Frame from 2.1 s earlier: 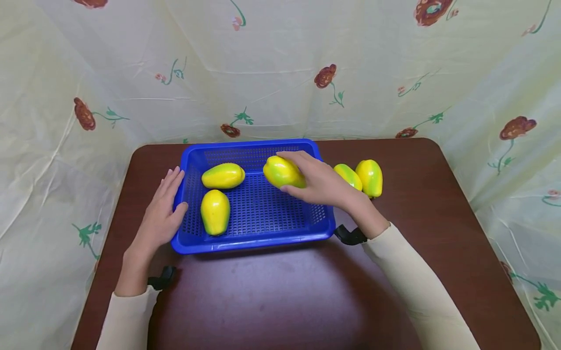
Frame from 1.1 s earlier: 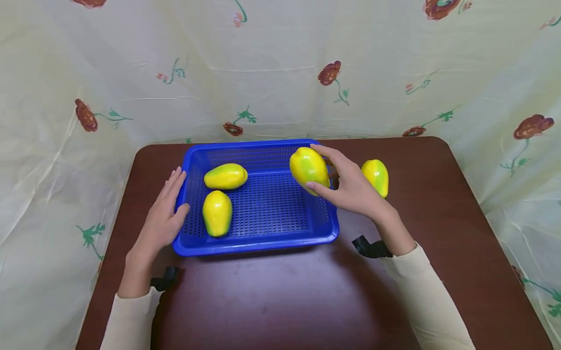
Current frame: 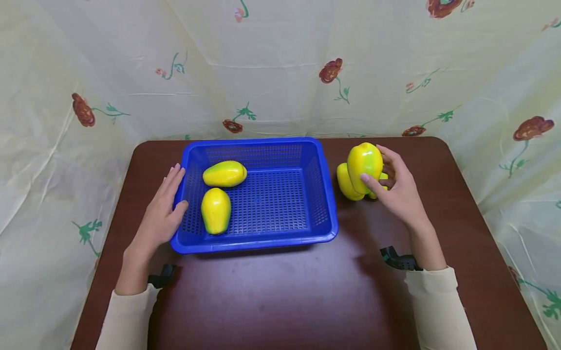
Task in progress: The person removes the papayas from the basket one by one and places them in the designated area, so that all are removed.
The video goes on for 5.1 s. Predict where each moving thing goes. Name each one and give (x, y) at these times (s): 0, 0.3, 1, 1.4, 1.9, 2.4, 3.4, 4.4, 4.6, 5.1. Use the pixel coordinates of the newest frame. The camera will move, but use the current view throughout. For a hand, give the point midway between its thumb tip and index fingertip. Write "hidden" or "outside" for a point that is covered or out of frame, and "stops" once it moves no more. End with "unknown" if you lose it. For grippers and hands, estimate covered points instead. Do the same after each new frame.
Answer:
yellow-green papaya: (365, 166) (370, 165) (385, 165) (389, 160) (399, 162) (404, 168) (401, 176) (399, 178) stops
right hand: (369, 162) (373, 162) (392, 161) (397, 156) (407, 157) (413, 162) (409, 168) (407, 171) (409, 170) (413, 167)

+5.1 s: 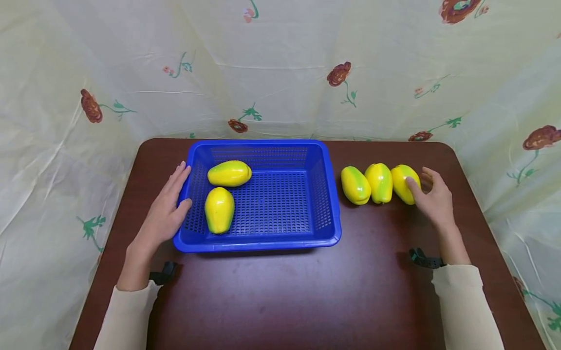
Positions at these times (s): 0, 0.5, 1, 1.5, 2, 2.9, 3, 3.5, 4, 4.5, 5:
right hand: (419, 172) (417, 167) (405, 167) (379, 166) (345, 165) (300, 170) (294, 173) (268, 184) (251, 190) (232, 192) (215, 203)

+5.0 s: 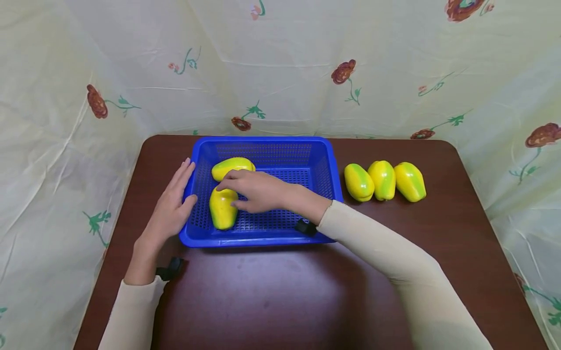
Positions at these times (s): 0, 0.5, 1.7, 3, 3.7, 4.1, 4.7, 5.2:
yellow-green papaya: (224, 207) (223, 208) (230, 208) (246, 197) (265, 194) (278, 189) (297, 188) (320, 188)
right hand: (221, 199) (210, 208) (226, 206) (241, 199) (260, 196) (273, 191) (294, 190) (321, 190)

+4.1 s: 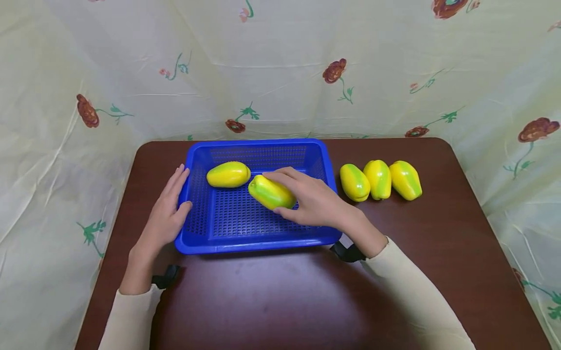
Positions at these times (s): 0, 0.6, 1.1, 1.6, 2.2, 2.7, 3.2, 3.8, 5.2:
yellow-green papaya: (272, 193) (291, 191) (316, 190) (333, 191) (357, 199) (366, 216) (371, 223) stops
right hand: (267, 195) (288, 193) (315, 192) (336, 191) (363, 202) (370, 215) (372, 220) stops

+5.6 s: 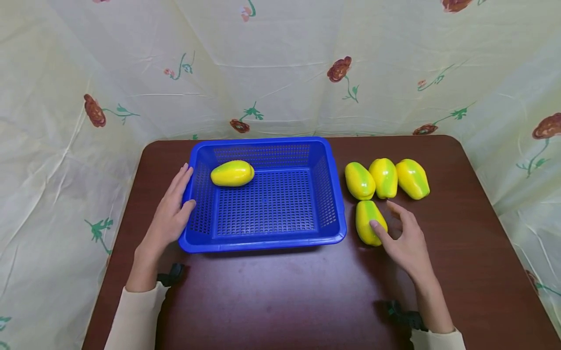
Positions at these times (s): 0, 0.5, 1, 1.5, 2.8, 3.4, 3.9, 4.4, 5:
right hand: (382, 214) (374, 204) (360, 197) (353, 194) (320, 182) (302, 177) (285, 173) (267, 174) (248, 177)

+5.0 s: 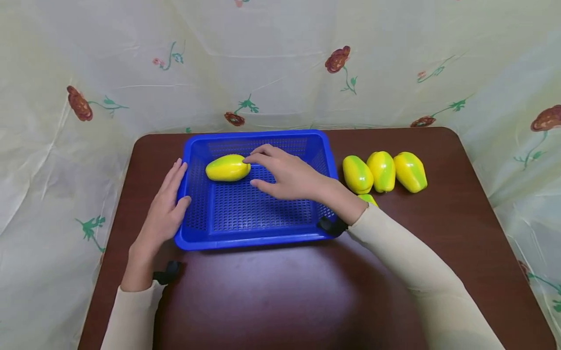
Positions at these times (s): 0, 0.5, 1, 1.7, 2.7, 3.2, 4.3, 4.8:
yellow-green papaya: (228, 168) (228, 168) (228, 168) (227, 169) (228, 172) (236, 170) (273, 169) (306, 163)
right hand: (245, 174) (232, 171) (224, 166) (221, 167) (224, 170) (234, 169) (268, 169) (303, 160)

